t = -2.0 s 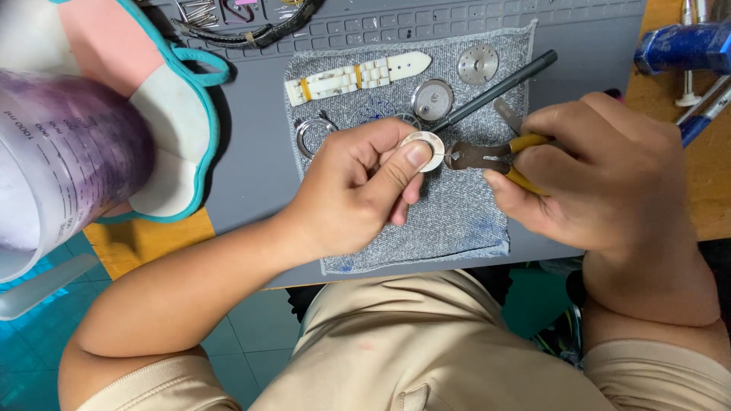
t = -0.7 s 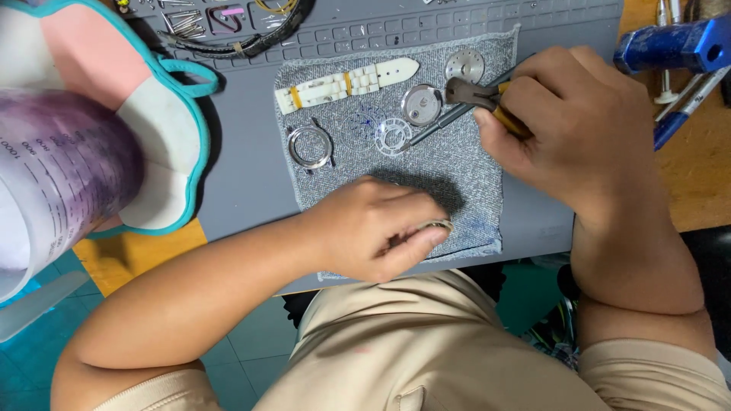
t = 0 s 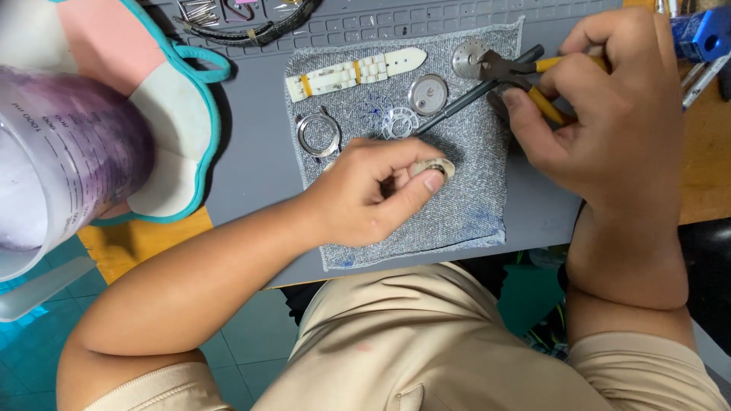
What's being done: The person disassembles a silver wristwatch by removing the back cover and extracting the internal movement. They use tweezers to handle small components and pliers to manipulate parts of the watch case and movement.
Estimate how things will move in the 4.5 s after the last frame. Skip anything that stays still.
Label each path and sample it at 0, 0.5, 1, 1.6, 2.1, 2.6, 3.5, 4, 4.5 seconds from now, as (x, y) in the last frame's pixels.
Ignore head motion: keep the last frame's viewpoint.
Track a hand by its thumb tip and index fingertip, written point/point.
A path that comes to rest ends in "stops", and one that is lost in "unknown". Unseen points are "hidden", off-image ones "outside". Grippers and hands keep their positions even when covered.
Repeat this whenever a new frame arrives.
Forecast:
yellow-handled end-cutting pliers: (532, 79) (454, 170) stops
round watch dial: (433, 170) (410, 114) (418, 134) (425, 126) (428, 125) (428, 131) (436, 139) (436, 145) (436, 146)
small dark watch movement: (434, 170) (409, 116) hidden hidden hidden hidden hidden hidden hidden
left hand: (435, 176)/(442, 179) (388, 125)/(421, 104) (392, 135)/(423, 110) (407, 144)/(418, 95) (412, 149)/(427, 113) (419, 159)/(424, 115) (429, 168)/(444, 112) (430, 167)/(449, 118) (431, 170)/(449, 127)
right hand: (515, 85)/(562, 97) (449, 191)/(470, 165) (434, 151)/(445, 126) (445, 135)/(451, 111) (445, 121)/(450, 104) (445, 125)/(444, 112) (441, 133)/(453, 123) (444, 138)/(451, 147) (442, 143)/(457, 155)

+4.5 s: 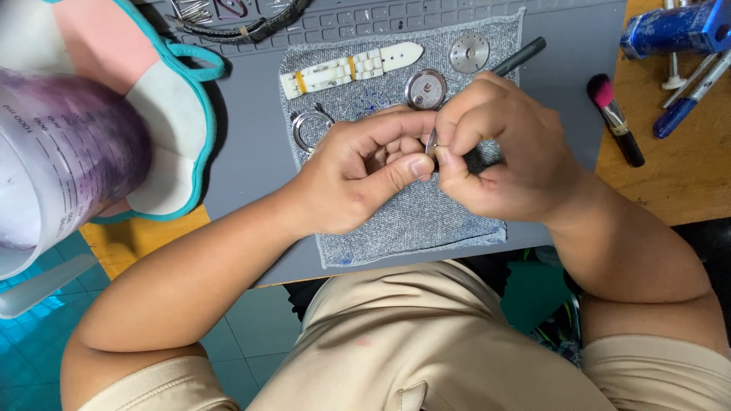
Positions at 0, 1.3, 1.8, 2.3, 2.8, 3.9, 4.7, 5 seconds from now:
round watch dial: (432, 142) (413, 115) (419, 126) (425, 129) (420, 141) (448, 119) (466, 79) (434, 114)
small dark watch movement: hidden hidden (416, 122) (418, 128) (412, 138) (403, 135) hidden hidden
left hand: (426, 166)/(446, 122) (394, 131)/(430, 90) (420, 152)/(414, 106) (416, 140)/(417, 110) (414, 151)/(409, 129) (408, 152)/(402, 127) (412, 167)/(439, 152) (416, 142)/(415, 118)
right hand: (438, 138)/(452, 150) (471, 78)/(482, 25) (420, 138)/(422, 102) (414, 133)/(421, 102) (415, 148)/(416, 113) (434, 143)/(460, 95) (481, 80)/(463, 45) (447, 109)/(451, 99)

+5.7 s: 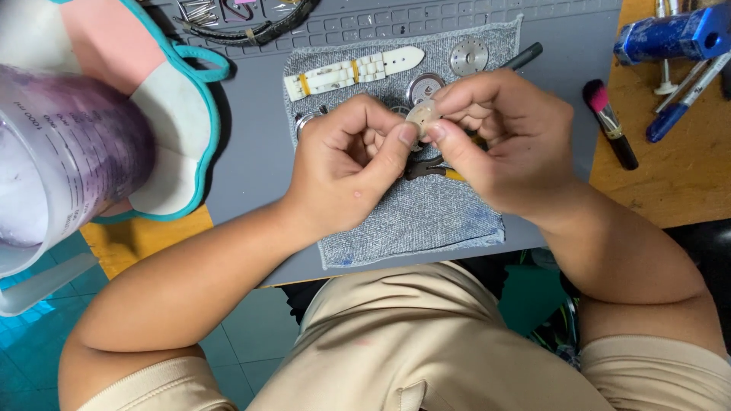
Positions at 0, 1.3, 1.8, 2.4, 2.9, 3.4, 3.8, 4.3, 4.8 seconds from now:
round watch dial: (424, 119) (427, 124) (427, 129) (429, 129) (435, 123) (467, 89) (462, 92) (424, 145) (417, 145)
small dark watch movement: hidden hidden hidden hidden hidden hidden hidden (402, 112) (410, 126)
left hand: (410, 134)/(401, 146) (415, 142)/(406, 153) (416, 149)/(410, 156) (414, 143)/(407, 154) (414, 132)/(415, 133) (420, 160)/(430, 138) (430, 150)/(431, 142) (383, 114)/(401, 95) (392, 134)/(408, 101)
right hand: (430, 125)/(441, 114) (435, 128)/(450, 122) (439, 128)/(441, 117) (447, 118)/(446, 106) (454, 122)/(445, 103) (484, 84)/(474, 91) (482, 85)/(474, 66) (449, 137)/(425, 124) (432, 136)/(419, 121)

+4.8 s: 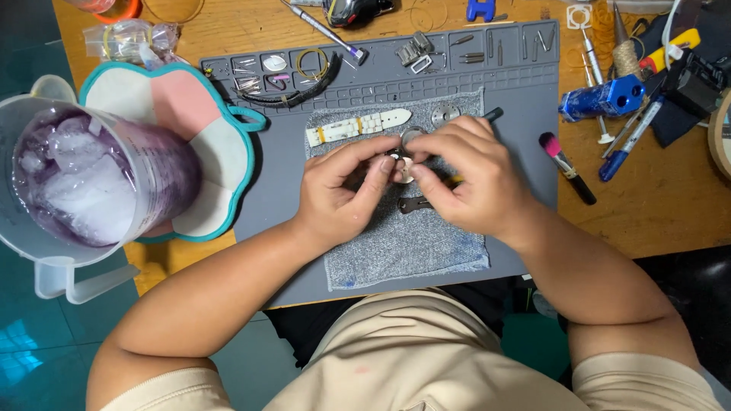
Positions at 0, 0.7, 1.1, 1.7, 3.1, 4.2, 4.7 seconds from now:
small dark watch movement: (397, 156) (414, 165) (422, 167) (423, 169) (415, 171) (459, 167) (459, 167)
left hand: (384, 162)/(395, 138) (398, 171)/(405, 143) (403, 174)/(407, 145) (407, 173)/(409, 148) (410, 178)/(417, 157) (407, 182)/(424, 180) (410, 192)/(431, 190)
right hand: (415, 165)/(404, 153) (417, 160)/(415, 147) (423, 170)/(426, 149) (423, 168)/(422, 149) (418, 161)/(418, 160) (489, 318)/(485, 315) (504, 234)/(510, 251)

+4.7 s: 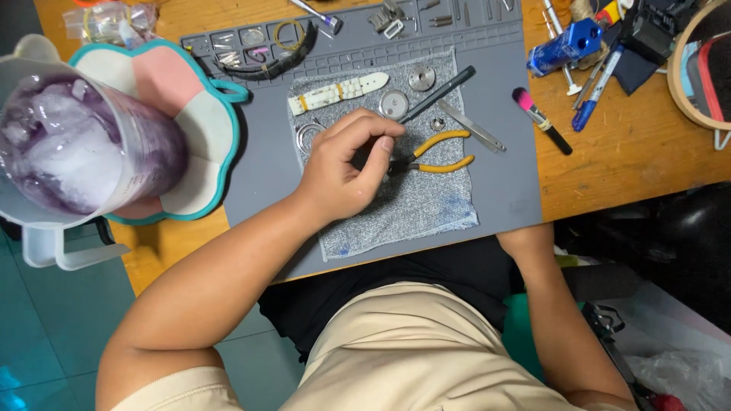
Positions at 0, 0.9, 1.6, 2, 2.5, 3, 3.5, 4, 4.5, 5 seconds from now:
left hand: (385, 136)/(404, 132) (395, 169)/(410, 165) (396, 164)/(398, 169) (383, 142)/(357, 169) (385, 145)/(390, 132) (408, 192)/(406, 174) (398, 186)/(396, 159) (401, 179)/(394, 160) (412, 167)/(392, 155) (414, 175)/(407, 150)
right hand: (485, 195)/(493, 212) (458, 229)/(470, 222) (462, 235)/(472, 214) (467, 240)/(475, 212) (440, 279)/(427, 261) (456, 252)/(439, 243) (452, 104)/(450, 93) (458, 101)/(457, 81) (432, 87)/(426, 72) (432, 91)/(421, 77)

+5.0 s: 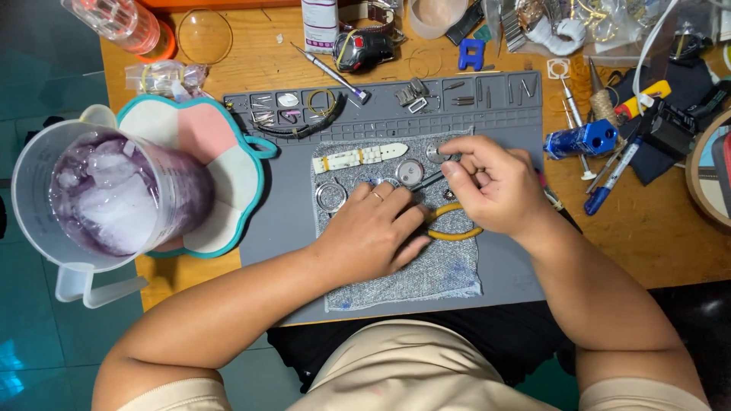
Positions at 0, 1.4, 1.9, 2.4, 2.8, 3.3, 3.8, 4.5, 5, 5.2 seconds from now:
left hand: (427, 239)/(422, 214) (412, 201)/(410, 196) (414, 195)/(421, 183) (416, 198)/(413, 196) (412, 195)/(411, 182) (331, 176)/(325, 152) (353, 203)/(334, 183) (357, 191)/(355, 174) (365, 194)/(361, 175) (368, 186)/(363, 173)
right hand: (452, 163)/(443, 151) (445, 166)/(439, 161) (423, 197)/(429, 186) (424, 194)/(428, 188) (430, 188)/(433, 183) (431, 181)/(423, 184) (423, 181)/(410, 177) (439, 169)/(437, 160) (425, 191)/(422, 184) (425, 187)/(421, 188)

